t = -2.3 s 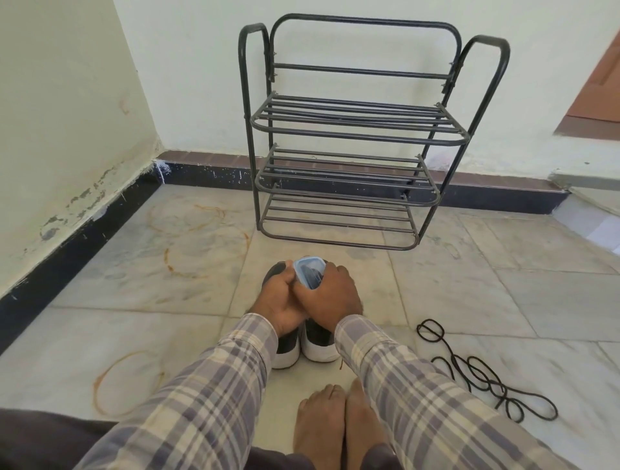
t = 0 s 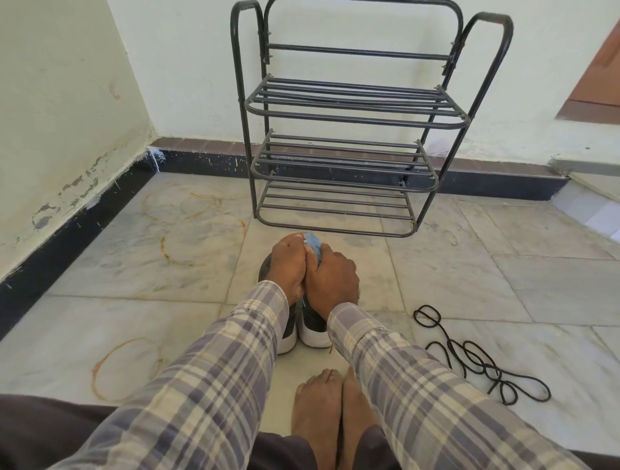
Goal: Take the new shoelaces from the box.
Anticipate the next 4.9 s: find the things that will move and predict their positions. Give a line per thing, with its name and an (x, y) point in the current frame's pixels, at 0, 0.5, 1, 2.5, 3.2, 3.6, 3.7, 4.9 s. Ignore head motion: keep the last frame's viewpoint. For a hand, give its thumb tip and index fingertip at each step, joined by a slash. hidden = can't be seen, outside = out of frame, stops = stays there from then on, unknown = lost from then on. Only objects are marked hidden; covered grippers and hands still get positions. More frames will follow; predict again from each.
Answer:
small white plastic box: (310, 252) (304, 259) (307, 267) (314, 278) (315, 272) (243, 285) (223, 300) (224, 335)
light blue box lid: (313, 246) (311, 253) (312, 262) (334, 237) hidden hidden hidden hidden
black shoelace: hidden hidden hidden (315, 273) (314, 269) (241, 286) (220, 301) (226, 335)
right hand: (309, 246)/(320, 248) (299, 255)/(318, 241) (301, 265)/(320, 251) (329, 235)/(329, 242) (322, 245)/(297, 260) (248, 268)/(240, 281) (226, 292)/(225, 297) (221, 355)/(241, 330)

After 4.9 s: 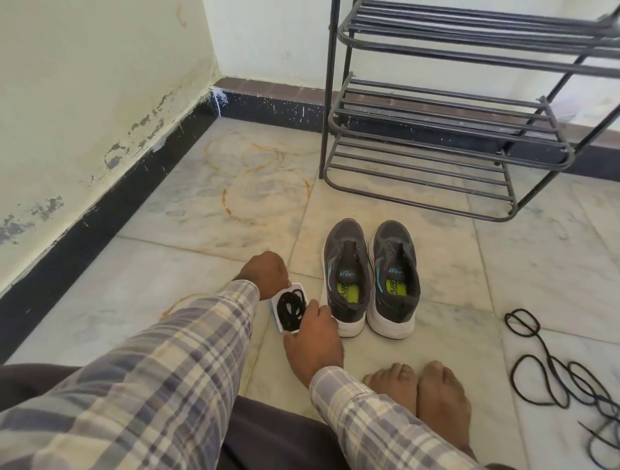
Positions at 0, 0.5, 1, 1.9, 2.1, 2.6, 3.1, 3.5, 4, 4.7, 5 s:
small white plastic box: (290, 309) (292, 305) (294, 302) (288, 306) (289, 304) (292, 302) (300, 311) (295, 319) (294, 280) (389, 258) (400, 253)
light blue box lid: hidden hidden hidden hidden hidden hidden (277, 315) (288, 295) (299, 234) (388, 233) (400, 235)
black shoelace: (291, 308) (297, 300) (299, 301) (280, 208) (283, 224) (289, 248) (286, 260) stops
left hand: (289, 285)/(282, 281) (289, 313)/(288, 292) (296, 306)/(292, 304) (263, 212)/(262, 207) (263, 231)/(263, 224) (266, 254)/(251, 243) (274, 286)/(267, 276) (274, 289)/(268, 278) (287, 227)/(284, 235) (382, 259)/(381, 236) (405, 263)/(389, 245)

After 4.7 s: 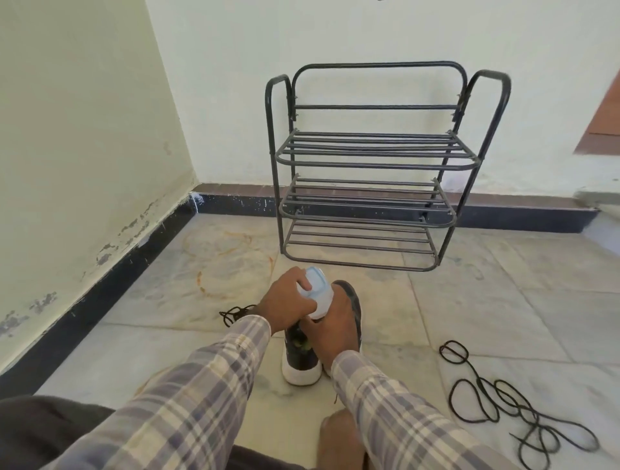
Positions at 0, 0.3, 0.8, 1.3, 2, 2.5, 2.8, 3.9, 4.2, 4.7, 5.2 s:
small white plastic box: (318, 302) (323, 297) (317, 302) (313, 304) (320, 307) (327, 302) (329, 301) (348, 290) (353, 271) (358, 241) (379, 241)
light blue box lid: (313, 284) (322, 284) (313, 288) (310, 292) (320, 299) (327, 296) (329, 293) (347, 284) (353, 266) (358, 236) (379, 237)
left hand: (312, 304)/(308, 286) (329, 304)/(316, 293) (318, 291)/(307, 264) (317, 293)/(298, 271) (323, 294)/(315, 273) (321, 260)/(329, 276) (315, 255)/(318, 278) (338, 247)/(340, 280) (339, 235)/(344, 261) (348, 223)/(347, 237) (356, 223)/(360, 241)
right hand: (299, 312)/(317, 292) (301, 306)/(321, 286) (300, 313)/(321, 288) (297, 315)/(324, 285) (342, 281)/(330, 302) (346, 261)/(337, 290) (344, 258)/(339, 285) (365, 241)/(355, 266) (378, 243)/(364, 268) (349, 253)/(376, 233) (364, 255)/(390, 235)

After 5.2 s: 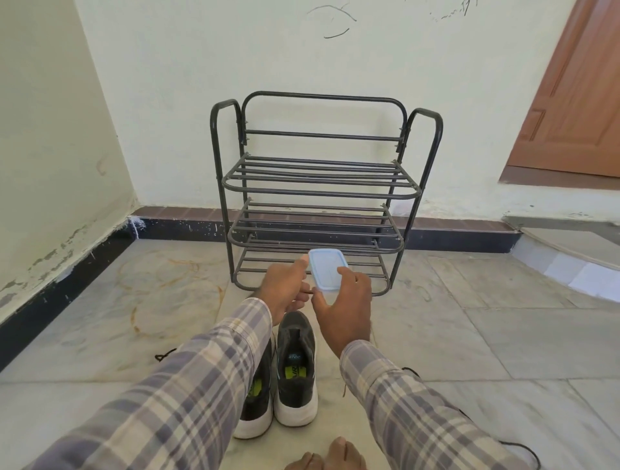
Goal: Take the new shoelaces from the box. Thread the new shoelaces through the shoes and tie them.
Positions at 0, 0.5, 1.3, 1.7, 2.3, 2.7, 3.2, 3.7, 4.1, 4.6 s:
small white plastic box: (328, 272) (380, 241) (377, 222) stops
light blue box lid: (328, 268) (381, 237) (378, 218) stops
black shoelace: (178, 366) (178, 366) (178, 366) (178, 366) (178, 366) (181, 354) (186, 349) (144, 297) (135, 288) (102, 283)
black shoelace: hidden hidden hidden hidden hidden hidden hidden (167, 346) (176, 373) (186, 412)
left hand: (304, 254)/(309, 273) (311, 268)/(306, 280) (300, 272)/(296, 283) (293, 273)/(288, 284) (194, 319)/(186, 334) (163, 361)/(167, 365) (170, 349)/(181, 345) (155, 265)/(162, 257) (130, 230)/(140, 218) (77, 192)/(85, 175)
right hand: (313, 288)/(339, 266) (372, 247)/(390, 239) (367, 233)/(383, 222) (372, 231)/(386, 219) (224, 341)/(230, 324) (188, 411)/(193, 393) (195, 378)/(195, 362) (171, 309)/(173, 297) (152, 315)/(164, 302) (147, 398)/(149, 402)

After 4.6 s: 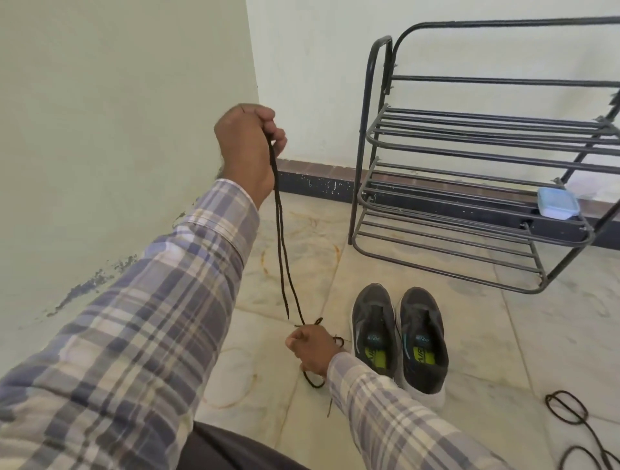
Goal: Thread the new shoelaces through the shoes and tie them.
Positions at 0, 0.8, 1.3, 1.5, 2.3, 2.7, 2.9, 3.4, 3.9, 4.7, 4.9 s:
black shoelace: (280, 233) (314, 241) (431, 203) (486, 197) (556, 297) (525, 340) (506, 346) (511, 353) (515, 329) (509, 349) (517, 365)
black shoelace: (318, 363) (325, 351) stops
dark gray sneaker with white sole: (423, 343) (423, 343) (423, 343) (423, 343) (423, 343) (438, 361) (447, 394) (453, 417) stops
left hand: (261, 137)/(273, 119) (293, 135)/(315, 129) (404, 248)/(397, 251) (456, 202)/(454, 209) (467, 324)/(482, 316) (454, 389)/(456, 376) (469, 421)/(467, 409) (512, 379)/(502, 373) (478, 325)/(481, 333) (482, 331)/(482, 340) (480, 346)/(485, 353)
right hand: (286, 340)/(288, 344) (309, 264)/(303, 278) (437, 186)/(441, 195) (492, 216)/(491, 232) (587, 274)/(577, 297) (543, 313)/(529, 327) (531, 324)/(519, 338) (526, 341)/(522, 349) (552, 343)/(535, 345) (517, 350)/(513, 365) (536, 365)/(531, 385)

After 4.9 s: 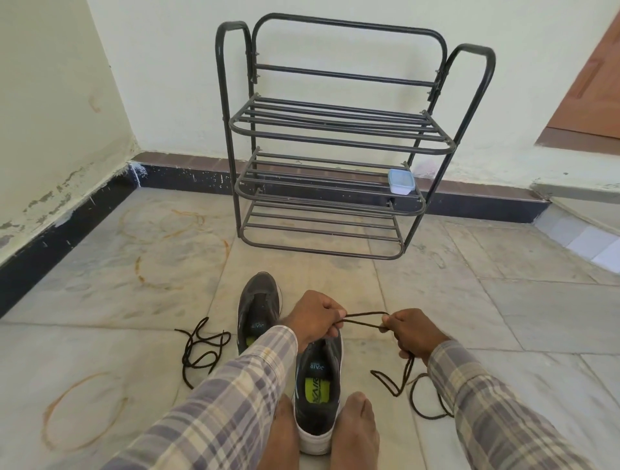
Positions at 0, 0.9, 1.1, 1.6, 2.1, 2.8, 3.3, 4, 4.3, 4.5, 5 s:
black shoelace: (370, 320) (385, 350) (383, 347) (385, 359) (373, 345) (376, 358) (375, 356) (342, 294) (329, 289) (323, 296) (319, 305)
left hand: (340, 310)/(345, 316) (338, 309)/(343, 311) (338, 306)/(344, 308) (330, 303)/(333, 301) (332, 302)/(333, 299) (335, 299)/(334, 293) (337, 310)/(340, 294) (304, 272)/(310, 267) (246, 273)/(243, 257) (241, 258)/(242, 247) (268, 387)/(269, 375)
right hand: (385, 317)/(382, 334) (373, 321)/(367, 327) (365, 317)/(362, 328) (360, 307)/(361, 321) (350, 303)/(348, 309) (354, 302)/(347, 305) (354, 296)/(350, 303) (350, 297)/(348, 314) (361, 293)/(371, 318) (378, 293)/(395, 317) (419, 278)/(423, 302)

